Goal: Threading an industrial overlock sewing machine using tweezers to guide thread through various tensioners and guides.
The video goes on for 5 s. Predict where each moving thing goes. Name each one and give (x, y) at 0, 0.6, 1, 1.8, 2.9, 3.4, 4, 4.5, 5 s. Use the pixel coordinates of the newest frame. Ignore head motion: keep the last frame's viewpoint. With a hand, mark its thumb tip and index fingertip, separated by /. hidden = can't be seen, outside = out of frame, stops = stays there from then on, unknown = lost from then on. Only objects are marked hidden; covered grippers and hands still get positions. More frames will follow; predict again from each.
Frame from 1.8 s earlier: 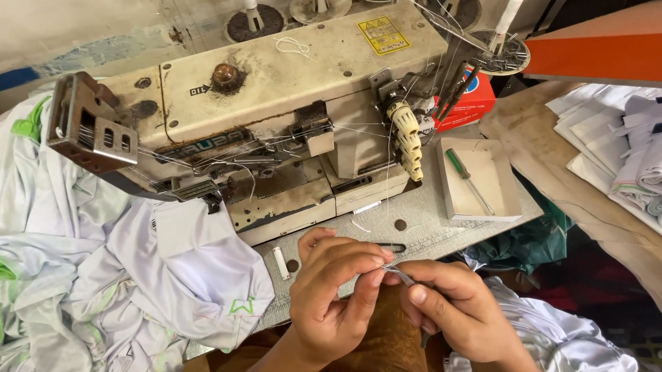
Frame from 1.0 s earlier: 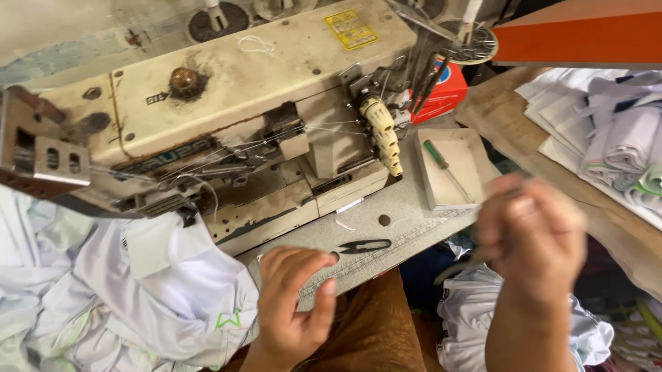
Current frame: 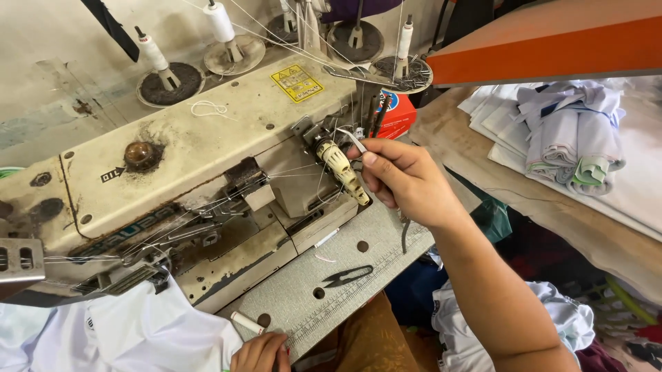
curved metal tweezers: (366, 154) (367, 150) (364, 151) (362, 151) (355, 140) (356, 147) (395, 173) (370, 146) (368, 147)
white sewing thread: hidden hidden hidden hidden hidden hidden (359, 167) (344, 130) (338, 147)
right hand: (367, 156)/(348, 156) (366, 152)/(348, 154) (365, 155)/(347, 157) (365, 159)/(356, 137) (369, 149)/(355, 129) (380, 160)/(362, 141) (398, 183)/(385, 160) (375, 154)/(370, 142) (370, 158)/(370, 157)

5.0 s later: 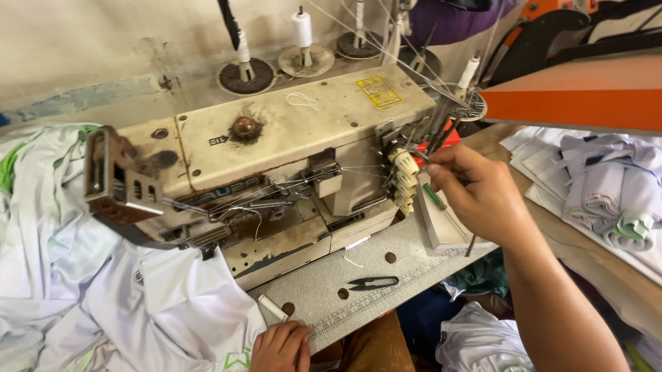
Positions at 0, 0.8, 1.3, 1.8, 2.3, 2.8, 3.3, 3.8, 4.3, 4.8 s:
curved metal tweezers: (432, 161) (420, 186) (394, 213) (403, 212) (404, 207) (382, 205) (377, 194) stops
white sewing thread: (403, 156) (391, 178) hidden hidden hidden (380, 165) (390, 154) (386, 153) (386, 154) (381, 156)
right hand: (433, 171)/(432, 170) (429, 192)/(431, 194) (396, 220)/(397, 221) (403, 218)/(404, 215) (406, 215)/(407, 222) (384, 205)/(379, 212) (380, 193)/(372, 193) stops

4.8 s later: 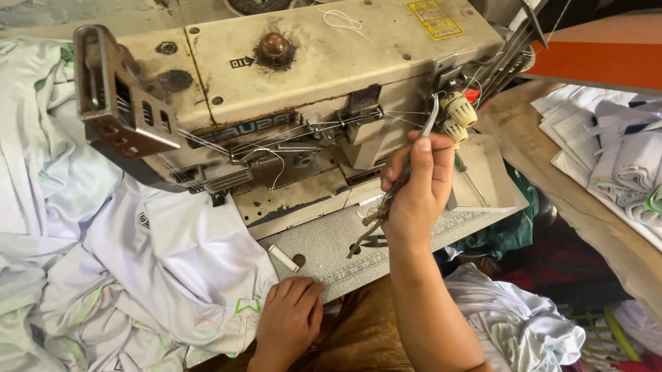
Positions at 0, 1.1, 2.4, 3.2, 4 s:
curved metal tweezers: (420, 147) (419, 146) (418, 147) (398, 164) (417, 147)
white sewing thread: (434, 95) (431, 94) (431, 94) (410, 119) (423, 96)
right hand: (424, 143)/(413, 145) (424, 141)/(414, 145) (423, 143)/(418, 146) (402, 157)/(394, 161) (423, 140)/(413, 149)

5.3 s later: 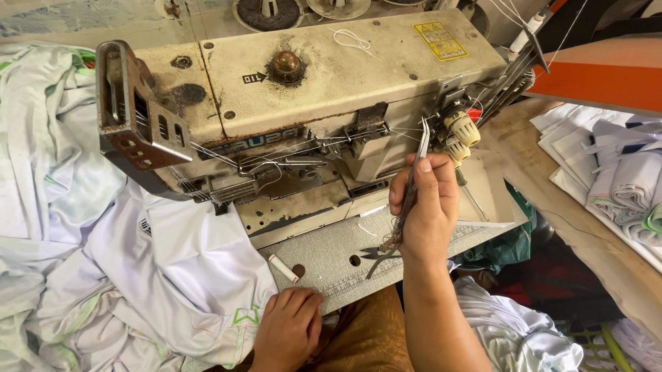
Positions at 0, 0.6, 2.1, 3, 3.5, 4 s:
curved metal tweezers: (417, 166) (419, 161) (422, 167) (416, 168) (400, 165) (402, 164)
white sewing thread: (425, 119) (427, 112) (429, 120) (422, 121) (410, 119) (409, 118)
right hand: (426, 162)/(412, 167) (428, 157)/(413, 163) (431, 163)/(416, 169) (424, 160)/(412, 170) (408, 157)/(397, 168) (408, 159)/(398, 169)

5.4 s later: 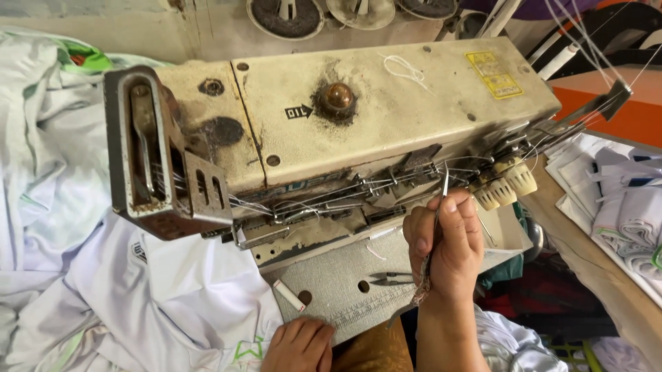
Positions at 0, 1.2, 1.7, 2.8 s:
curved metal tweezers: (441, 205) (441, 207) (448, 207) (466, 239)
white sewing thread: (457, 158) (457, 159) (463, 153) (488, 181)
left hand: (328, 343)/(332, 329) (328, 342)/(333, 327) (322, 339)/(331, 328) (482, 210)/(483, 206)
right hand: (449, 202)/(432, 212) (451, 199)/(434, 209) (457, 201)/(439, 211) (473, 233)/(460, 244)

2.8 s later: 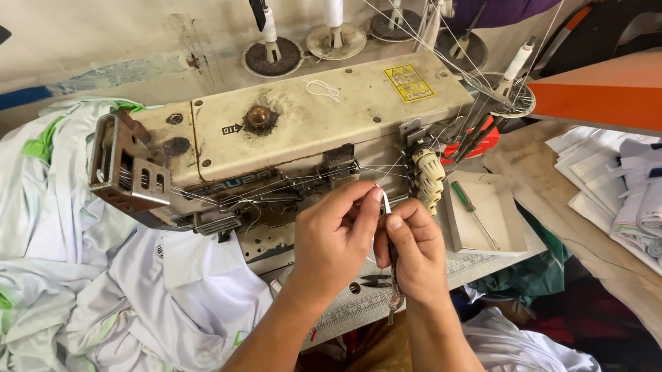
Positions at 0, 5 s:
curved metal tweezers: (389, 224) (369, 203)
right hand: (394, 218)/(386, 229) (375, 195)/(363, 203)

